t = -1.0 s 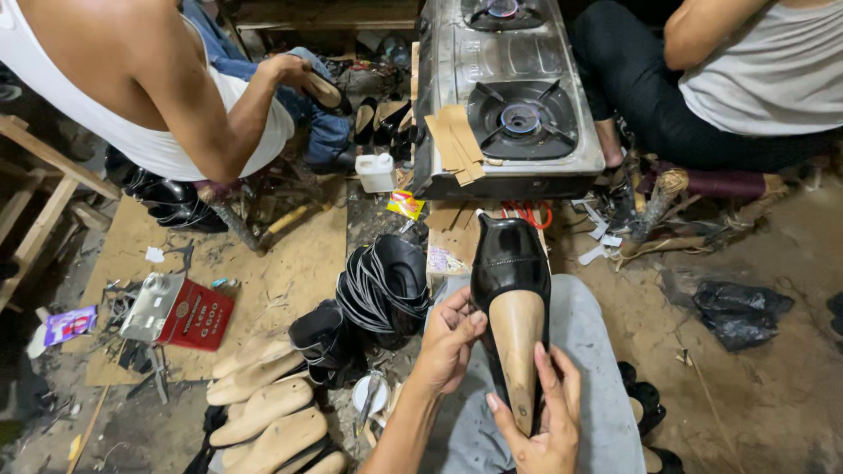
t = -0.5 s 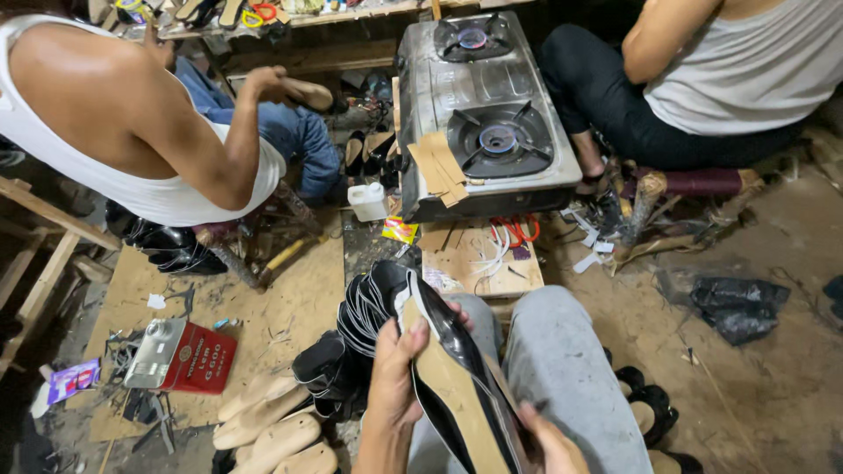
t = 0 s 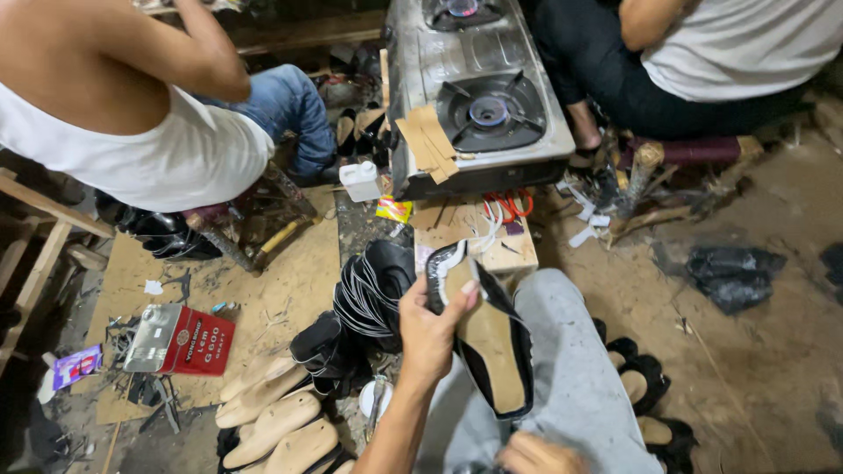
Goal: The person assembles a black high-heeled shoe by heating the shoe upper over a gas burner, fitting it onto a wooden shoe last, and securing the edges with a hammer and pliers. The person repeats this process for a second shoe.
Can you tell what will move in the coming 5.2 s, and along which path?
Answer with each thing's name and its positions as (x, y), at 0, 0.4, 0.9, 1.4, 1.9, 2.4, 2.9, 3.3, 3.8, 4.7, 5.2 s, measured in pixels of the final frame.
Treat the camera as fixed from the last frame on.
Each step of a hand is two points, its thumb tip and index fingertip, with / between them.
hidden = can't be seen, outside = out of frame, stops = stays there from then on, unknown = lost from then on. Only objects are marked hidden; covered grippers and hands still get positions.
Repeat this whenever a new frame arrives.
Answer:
black shoe upper on wooden last: (485, 332) (536, 371) (520, 371) (529, 382) (513, 328) (508, 309) (499, 292) (518, 285) (485, 272) (486, 273) (492, 274)
black-handled lasting pliers: hidden (628, 369) (557, 324) (554, 323) (602, 342) (587, 355) (542, 317) (561, 281) (528, 277) (515, 273) (523, 287)
left hand: (474, 294)/(464, 272) (542, 358)/(523, 301) (523, 351)/(512, 308) (518, 329)/(506, 328) (519, 330)/(506, 290) (517, 317)/(519, 274) (510, 299)/(498, 247) (532, 283)/(524, 246) (499, 271)/(487, 236) (496, 278)/(485, 237) (500, 282)/(497, 235)
right hand: (501, 459)/(510, 449) (596, 381)/(605, 367) (531, 336)/(550, 336) (533, 340)/(555, 342) (582, 351)/(587, 351) (583, 351)/(554, 351) (522, 330)/(525, 336) (582, 324)/(582, 302) (515, 296)/(524, 283) (535, 307)/(541, 293) (531, 309)/(544, 289)

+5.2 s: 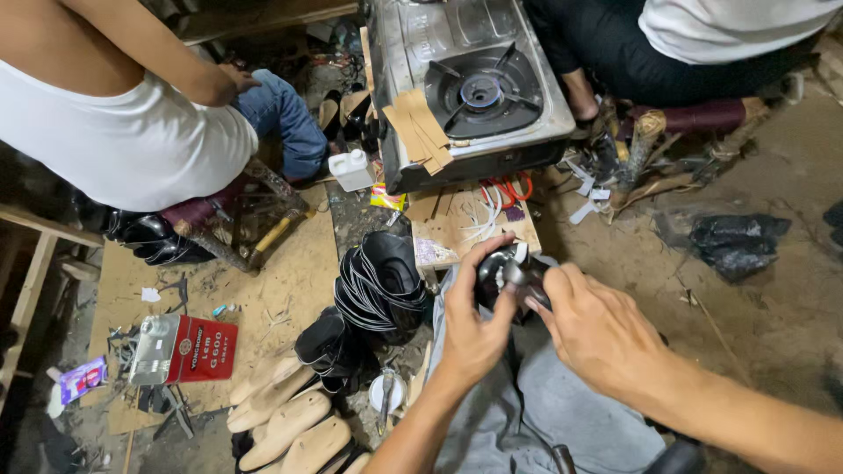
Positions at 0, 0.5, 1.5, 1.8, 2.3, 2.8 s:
black shoe upper on wooden last: (501, 279) (507, 295) (498, 298) (497, 295) (500, 302) (509, 309)
black-handled lasting pliers: (533, 288) (544, 283) (526, 299) (520, 297) (534, 273) (542, 335)
left hand: (509, 287)/(504, 238) (494, 287)/(491, 226) (484, 288)/(473, 225) (481, 280)/(472, 216) (492, 298)/(481, 230) (499, 298)/(487, 229)
right hand: (542, 310)/(555, 290) (583, 320)/(571, 302) (526, 327)/(542, 309) (562, 340)/(554, 325) (509, 290)/(525, 273) (545, 368)/(531, 338)

